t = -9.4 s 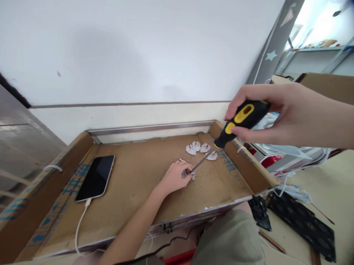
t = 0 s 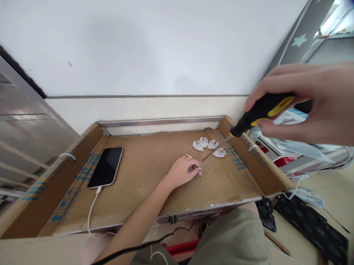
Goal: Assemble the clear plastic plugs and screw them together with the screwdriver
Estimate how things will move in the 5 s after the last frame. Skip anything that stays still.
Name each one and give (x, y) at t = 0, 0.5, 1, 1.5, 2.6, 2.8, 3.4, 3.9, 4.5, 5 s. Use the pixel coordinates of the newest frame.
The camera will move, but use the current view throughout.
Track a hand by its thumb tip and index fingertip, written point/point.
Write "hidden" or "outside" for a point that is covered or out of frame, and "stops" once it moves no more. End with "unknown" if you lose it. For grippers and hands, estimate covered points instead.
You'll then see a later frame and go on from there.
black and yellow screwdriver: (244, 124) (251, 120) (219, 172) (215, 167) (215, 167) (215, 167) (215, 167) (215, 168) (195, 150) (195, 150)
left hand: (199, 168)/(201, 170) (183, 151)/(184, 152) (174, 152)/(174, 153) stops
right hand: (256, 122)/(253, 106) (264, 127)/(261, 109) (232, 188)/(232, 180) (226, 176)/(225, 172) (226, 176)/(224, 173) (226, 177)/(224, 172) (226, 177)/(225, 172) (226, 176)/(225, 172) (187, 155)/(185, 148) (174, 153)/(177, 148)

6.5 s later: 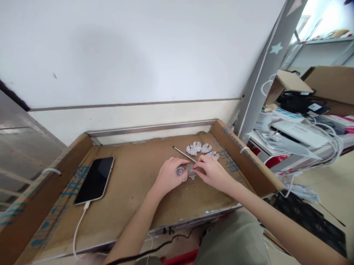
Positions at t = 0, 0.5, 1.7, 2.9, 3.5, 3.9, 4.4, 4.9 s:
black and yellow screwdriver: (188, 157) (188, 157) (188, 157) (260, 154) (242, 151) (239, 150) (233, 145) (218, 136)
left hand: (187, 170)/(190, 164) (190, 178)/(189, 172) (189, 174)/(190, 174) stops
right hand: (194, 170)/(194, 170) (194, 172)/(194, 172) (200, 172)/(194, 170) outside/(321, 138) (257, 119)/(262, 131) (250, 118)/(259, 128) (231, 117)/(241, 124) (238, 96)/(231, 97)

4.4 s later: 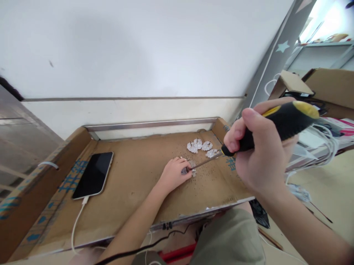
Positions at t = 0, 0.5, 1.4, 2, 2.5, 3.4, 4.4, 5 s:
black and yellow screwdriver: (246, 141) (228, 131) (206, 128) (210, 129) (193, 128) (232, 109) (237, 193) (247, 199)
left hand: (190, 172)/(190, 171) (190, 172)/(190, 172) (191, 172)/(191, 172) (197, 174)/(190, 173) (195, 171)/(189, 173) (193, 171)/(192, 173) (190, 169)/(191, 170) (189, 170)/(192, 170)
right hand: (245, 111)/(254, 120) (256, 89)/(244, 91) (194, 101)/(213, 99) (198, 111)/(229, 103) (178, 108)/(187, 100) (237, 88)/(247, 56) (192, 170)/(195, 168) (192, 172)/(195, 167)

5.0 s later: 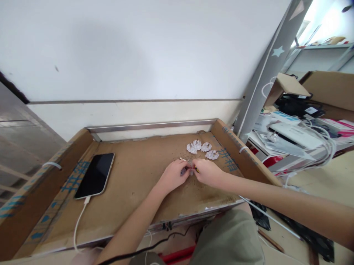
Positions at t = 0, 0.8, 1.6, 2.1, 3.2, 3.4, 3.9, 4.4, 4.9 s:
black and yellow screwdriver: (244, 199) (254, 203) (232, 174) (243, 132) (212, 132) (213, 131) (234, 124) (225, 129) (223, 130)
right hand: (191, 173)/(194, 168) (193, 174)/(194, 168) (200, 151)/(198, 149) (250, 79)/(238, 66) (220, 86)/(218, 83) (221, 86)/(218, 83) (257, 66)/(260, 58) (239, 78)/(242, 69) (240, 79)/(238, 74)

